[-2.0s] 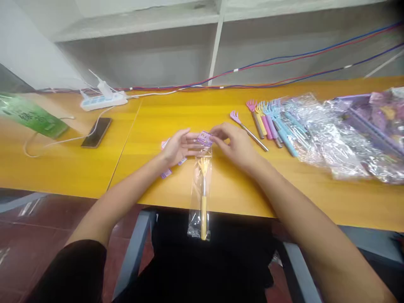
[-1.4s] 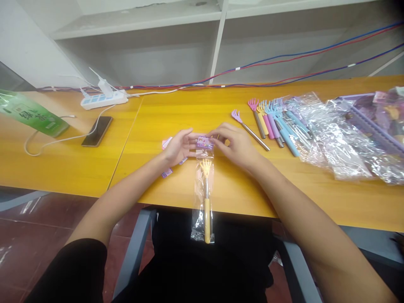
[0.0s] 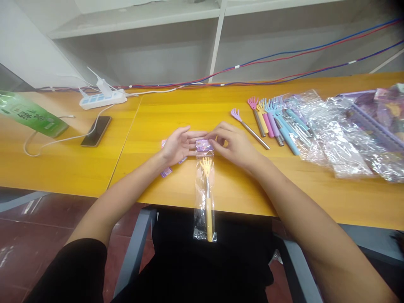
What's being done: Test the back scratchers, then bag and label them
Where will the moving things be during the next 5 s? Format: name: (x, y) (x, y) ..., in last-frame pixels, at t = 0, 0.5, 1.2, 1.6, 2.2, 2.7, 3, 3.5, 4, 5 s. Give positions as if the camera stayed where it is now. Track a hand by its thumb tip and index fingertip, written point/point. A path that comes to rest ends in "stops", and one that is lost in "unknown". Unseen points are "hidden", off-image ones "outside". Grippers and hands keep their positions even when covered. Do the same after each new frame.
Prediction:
yellow back scratcher in clear bag: (207, 197) (208, 197) (209, 193) (208, 190) stops
left hand: (191, 125)/(208, 135) (190, 125)/(208, 134) (189, 124)/(205, 129) (190, 125)/(204, 125) (204, 144)/(206, 118) (206, 140)/(205, 135) (205, 142)/(205, 139) (204, 140)/(203, 138) (202, 144)/(206, 145) (205, 143)/(191, 147)
right hand: (211, 141)/(205, 141) (214, 141)/(203, 144) (213, 141)/(205, 143) (212, 143)/(206, 137) (207, 142)/(209, 124) (211, 137)/(206, 138) (212, 138)/(208, 139) (216, 138)/(210, 144) stops

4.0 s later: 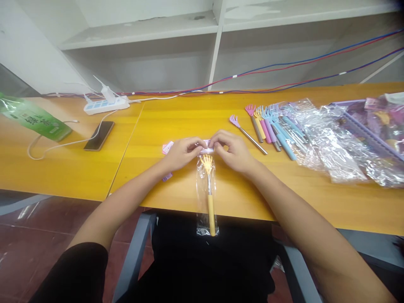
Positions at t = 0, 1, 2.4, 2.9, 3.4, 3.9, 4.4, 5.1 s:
yellow back scratcher in clear bag: (208, 193) (208, 193) (209, 192) (208, 170) (317, 132) outside stops
purple paper label: (206, 149) (203, 146) (204, 147) (191, 132) (296, 96) hidden hidden hidden
left hand: (202, 149)/(206, 150) (205, 148)/(192, 152) (200, 154)/(192, 151) (193, 137)/(189, 134) (196, 142)/(197, 142) (191, 144)/(195, 144) (188, 142)/(192, 144) (191, 146)/(195, 148)
right hand: (215, 145)/(210, 149) (205, 149)/(210, 150) (213, 153)/(214, 149) (206, 157)/(213, 152) (328, 152)/(326, 146) unknown

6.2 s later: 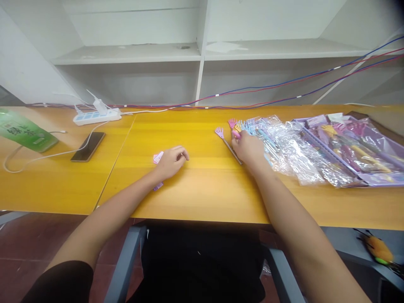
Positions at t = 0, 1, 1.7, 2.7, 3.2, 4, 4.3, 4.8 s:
pink telescopic back scratcher: (234, 133) (197, 137) (183, 153) (194, 157) (226, 139) (225, 140) (223, 140) (212, 141)
pink handle grip: hidden (210, 151) (203, 159) (198, 151) (194, 157) (189, 151) (188, 152) (181, 148)
left hand: (182, 157)/(186, 161) (187, 151)/(189, 151) (187, 148)/(185, 161) (197, 160)/(187, 168) (195, 157)/(193, 168) (190, 154)/(195, 147) (189, 155)/(196, 148) (183, 150)/(187, 144)
right hand: (234, 138)/(240, 138) (207, 155)/(209, 157) (197, 155)/(202, 168) (199, 153)/(198, 159) (244, 121)/(238, 132) (240, 126)/(245, 128) (239, 127)/(244, 129) (231, 133)/(234, 134)

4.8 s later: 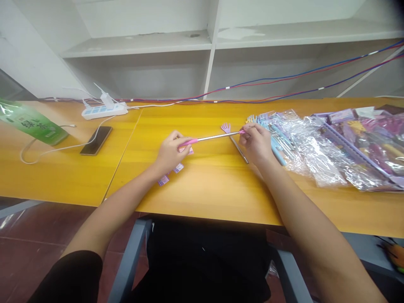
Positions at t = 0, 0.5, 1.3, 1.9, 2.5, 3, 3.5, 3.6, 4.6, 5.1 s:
pink telescopic back scratcher: (223, 136) (222, 138) (221, 138) (218, 139) (213, 143) (209, 145) (203, 146) (203, 148) (235, 174) (238, 176)
pink handle grip: (187, 143) (187, 146) (186, 147) (187, 148) (189, 149) (190, 150) (188, 147) (190, 150) (146, 166) (142, 166)
left hand: (190, 145)/(195, 139) (190, 147)/(194, 142) (193, 146)/(194, 142) (195, 148)/(196, 145) (196, 149)/(197, 146) (197, 150)/(198, 147) (192, 149)/(192, 147) (191, 151)/(192, 149) (147, 164)/(141, 169) (142, 164)/(138, 169)
right hand: (242, 128)/(245, 129) (240, 130)/(242, 131) (240, 129)/(243, 129) (236, 132)/(238, 130) (228, 136)/(227, 134) (222, 139)/(220, 138) (211, 146)/(210, 147) (209, 150)/(208, 151) unknown

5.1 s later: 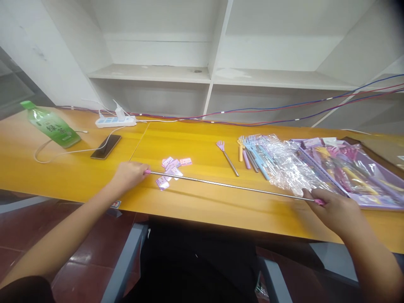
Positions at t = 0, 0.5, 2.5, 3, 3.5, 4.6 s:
pink telescopic back scratcher: (230, 186) (230, 180) (227, 190) (224, 188) (235, 162) (205, 173)
left hand: (148, 169)/(142, 174) (152, 166)/(149, 171) (143, 169)/(146, 171) (143, 169)/(145, 172) (144, 149)/(144, 153) (193, 171)/(193, 175)
right hand: (302, 196)/(326, 208) (296, 182)/(312, 195) (301, 200)/(309, 212) (294, 200)/(306, 212) (314, 167)/(319, 181) (211, 172)/(211, 176)

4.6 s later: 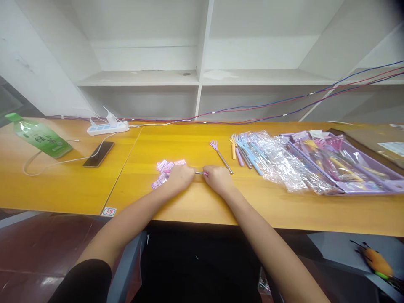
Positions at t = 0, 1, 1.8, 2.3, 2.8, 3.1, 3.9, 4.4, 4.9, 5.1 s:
pink telescopic back scratcher: (201, 173) (224, 181) (197, 161) (194, 158) (192, 156) (193, 157) (192, 150) (192, 152) (194, 152) (196, 151)
empty clear plastic bag: hidden hidden hidden hidden hidden (270, 147) (299, 112) (221, 142) (187, 154) (189, 159)
left hand: (189, 173)/(188, 176) (143, 169)/(146, 170) (188, 160)/(190, 166) (188, 162)/(183, 162) (185, 160)/(183, 162) (186, 161)/(184, 163) (185, 159)/(191, 162) (193, 162)/(195, 163) unknown
right hand: (206, 172)/(206, 176) (293, 187)/(301, 197) (200, 160)/(200, 163) (205, 156)/(206, 154) (254, 151)/(259, 147) (261, 152)/(260, 146) (295, 127)/(296, 130) (225, 138)/(228, 142) (201, 152)/(203, 156) (192, 158)/(191, 159)

